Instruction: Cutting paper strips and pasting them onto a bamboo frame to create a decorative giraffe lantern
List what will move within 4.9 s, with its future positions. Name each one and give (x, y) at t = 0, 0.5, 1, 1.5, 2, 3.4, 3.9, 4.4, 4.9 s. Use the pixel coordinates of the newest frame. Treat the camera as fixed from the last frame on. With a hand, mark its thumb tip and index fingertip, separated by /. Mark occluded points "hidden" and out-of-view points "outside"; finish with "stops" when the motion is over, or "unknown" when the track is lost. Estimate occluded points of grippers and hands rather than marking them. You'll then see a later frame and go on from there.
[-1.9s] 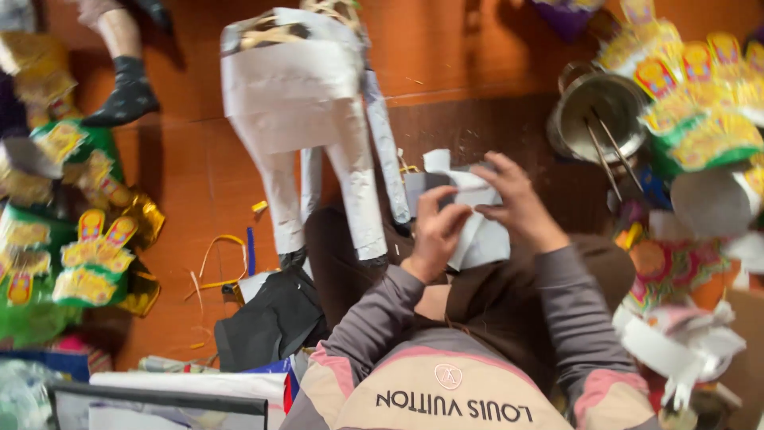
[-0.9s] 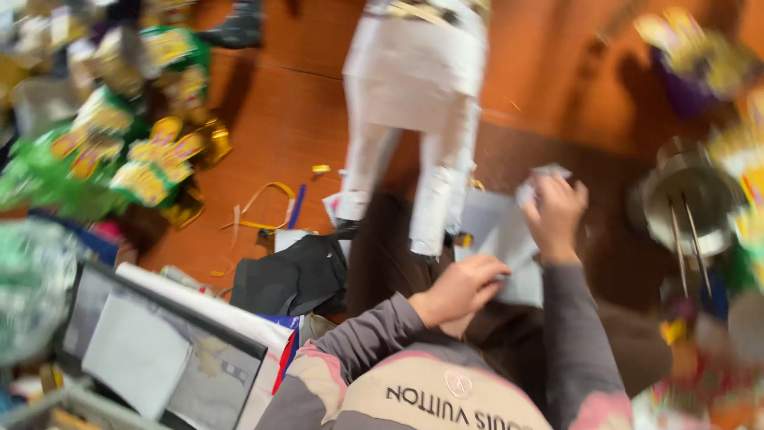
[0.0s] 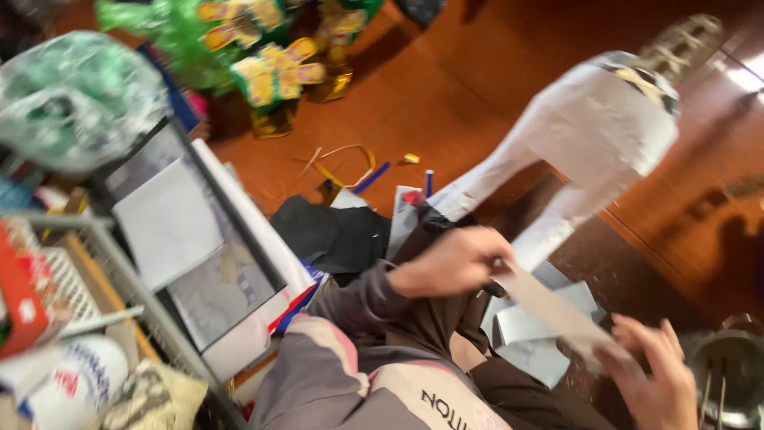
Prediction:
paper-covered bamboo giraffe frame: (599, 122) (599, 122) (597, 125) (610, 117) (596, 122) (654, 161) (697, 162) (685, 184) (658, 212)
white paper strip: (552, 308) (631, 125) (627, 97) (627, 97) (606, 106) hidden hidden hidden hidden
white paper strip: (537, 320) (537, 320) (537, 320) (537, 320) (537, 320) (537, 320) (537, 320) (537, 320) (590, 318)
left hand: (510, 273)/(511, 265) (548, 75)/(541, 73) (573, 58)/(591, 47) (574, 48)/(590, 45) (528, 71)/(540, 57) (585, 180)/(596, 155) (552, 190)/(557, 177) (554, 241)/(554, 235) (516, 304)/(505, 295)
right hand: (598, 350)/(614, 325) (745, 175)/(747, 179) (698, 130)/(707, 114) (685, 141)/(681, 115) (655, 160)/(677, 136) (617, 228)/(608, 221) (599, 241)/(611, 225) (585, 276)/(609, 259) (507, 323)/(508, 324)

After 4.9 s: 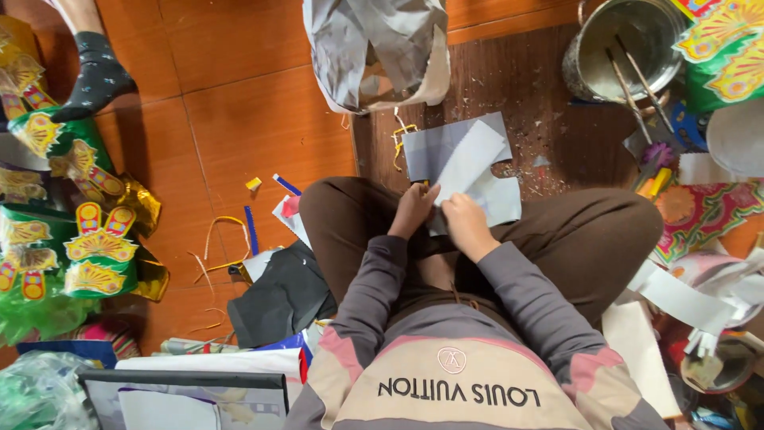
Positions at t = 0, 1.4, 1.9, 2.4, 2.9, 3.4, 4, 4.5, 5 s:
white paper strip: (468, 161) (445, 149) (436, 161) (471, 173) (433, 222) (433, 232) (470, 215) (441, 173) (437, 189)
left hand: (439, 189)/(429, 189) (431, 172)/(434, 175) (441, 191)/(441, 174) (472, 219)/(473, 213) (471, 212)/(473, 208) (460, 222)/(452, 222) (457, 184)/(475, 210) (442, 193)/(432, 158) (425, 191)/(426, 186)
right hand: (445, 213)/(447, 213) (510, 163)/(509, 162) (458, 207)/(455, 203) (468, 218)/(472, 207) (475, 208)/(471, 209) (496, 210)/(493, 211) (398, 283)/(411, 276) (448, 227)/(477, 188) (496, 189)/(482, 191)

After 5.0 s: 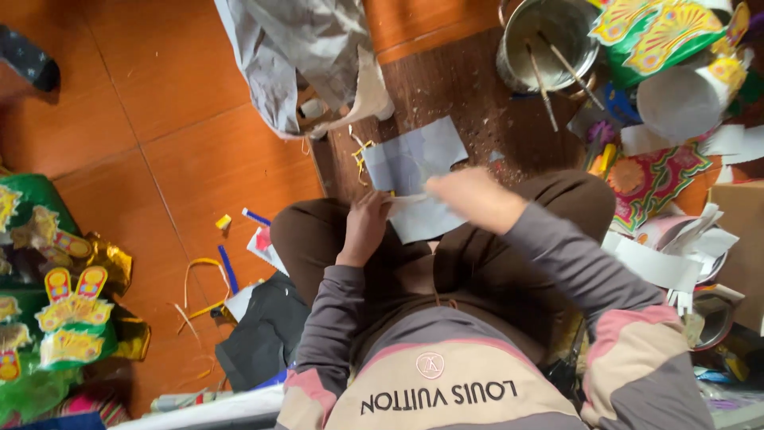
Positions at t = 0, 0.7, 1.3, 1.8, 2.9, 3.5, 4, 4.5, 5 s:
white paper strip: (408, 198) (414, 171) (411, 169) (413, 168) (411, 171) (415, 182) (370, 194) (344, 119) (352, 121)
wooden glue stick: (541, 86) (516, 78) (425, 174) (418, 198) (414, 148) (552, 79) stops
left hand: (391, 201)/(392, 197) (387, 183)/(389, 183) (405, 189)/(403, 185) (407, 191)/(409, 192) (408, 193)/(405, 194) (405, 200)/(407, 194) (333, 213)/(333, 202) (238, 125)/(257, 124) (243, 91)/(263, 98)
right hand: (456, 189)/(444, 193) (514, 125)/(515, 111) (458, 198)/(447, 180) (447, 227)/(435, 213) (432, 188)/(421, 162) (422, 181)/(416, 173) (407, 185)/(406, 185) (384, 60)/(387, 64) (370, 36)/(374, 35)

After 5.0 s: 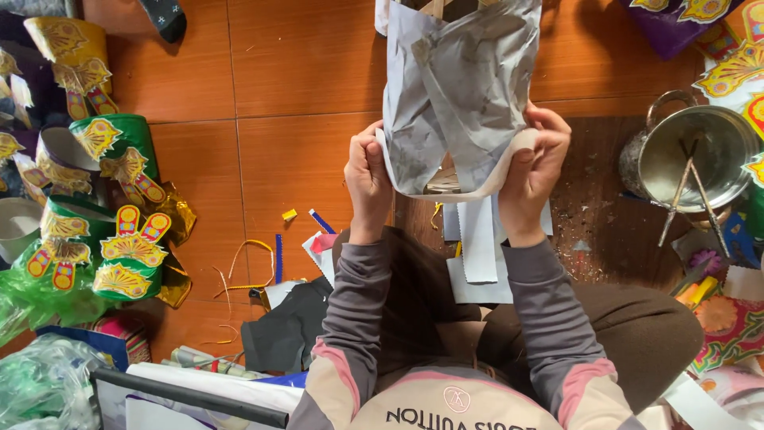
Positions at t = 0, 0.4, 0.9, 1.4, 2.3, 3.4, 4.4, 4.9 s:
white paper strip: (460, 195) (456, 192) (452, 183) stops
white paper strip: (477, 239) (477, 239) (477, 239) (477, 239) (466, 211) (478, 237) (479, 220) (482, 217)
wooden glue stick: (676, 201) (676, 201) (676, 201) (676, 201) (674, 194) (509, 251) (493, 216) (511, 300)
left hand: (371, 145)/(383, 150) (377, 130)/(388, 142) (355, 169)/(362, 145) (346, 165)/(361, 116) (467, 257)/(450, 232) (484, 263)/(472, 230) (482, 260)/(475, 248) (478, 251)/(475, 243)
right hand: (530, 152)/(526, 137) (528, 154)/(530, 86) (562, 147)/(555, 85) (543, 127)/(557, 77) (690, 238)/(685, 226) (529, 291)/(521, 269) (510, 268)/(507, 244) (532, 349)/(526, 336)

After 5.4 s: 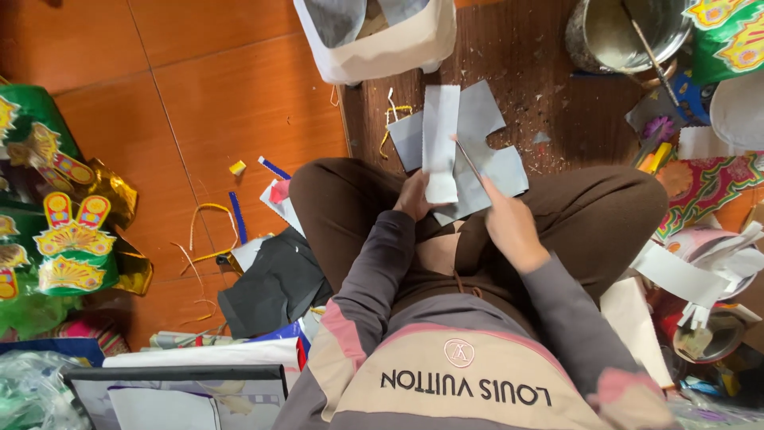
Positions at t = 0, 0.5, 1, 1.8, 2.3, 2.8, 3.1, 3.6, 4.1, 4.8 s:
white paper strip: (441, 143) (446, 145) (457, 161) (384, 99) (365, 1) outside (376, 8) (376, 6) outside outside
wooden glue stick: (469, 161) (472, 126) (622, 57) stops
left hand: (434, 167)/(435, 161) (437, 172)/(435, 166) (441, 165)/(441, 159) (302, 123)/(301, 116) (243, 15)/(269, 46) outside/(288, 25) outside/(297, 6) outside (280, 44)/(296, 17) (400, 145)/(404, 141)
right hand: (497, 214)/(488, 176) (493, 170)/(487, 140) (477, 153)/(482, 144) (477, 89)/(480, 85) outside outside outside outside outside (642, 241)/(651, 218)

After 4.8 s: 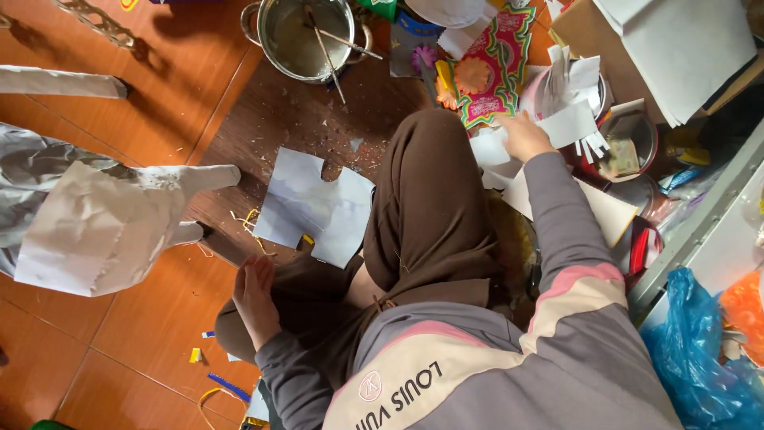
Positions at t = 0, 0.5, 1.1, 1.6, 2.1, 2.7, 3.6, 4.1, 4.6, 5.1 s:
white paper strip: (563, 127) (510, 99) (379, 245) (350, 255) (306, 263) (301, 276) (289, 293) (313, 269) (310, 250) (303, 193)
wooden glue stick: (328, 62) (328, 62) (328, 62) (328, 62) (328, 62) (328, 62) (328, 62) (328, 62) (328, 62) (322, 38)
left hand: (248, 265)/(253, 257) (266, 262)/(272, 250) (343, 276)/(330, 243) (309, 264)/(321, 263) (265, 271)/(276, 276) (262, 267)/(270, 270) (268, 273)/(280, 271) (307, 263)/(310, 245) (311, 253)/(285, 226) (305, 229)/(302, 226)
right hand: (503, 139)/(493, 119) (532, 106)/(534, 105) (338, 266)/(330, 264) (332, 242)/(319, 239) (299, 230)/(279, 224) (276, 257)/(272, 259) (288, 232)/(282, 231) (301, 391)/(297, 373) (284, 212)/(281, 205) (348, 78)/(339, 61)

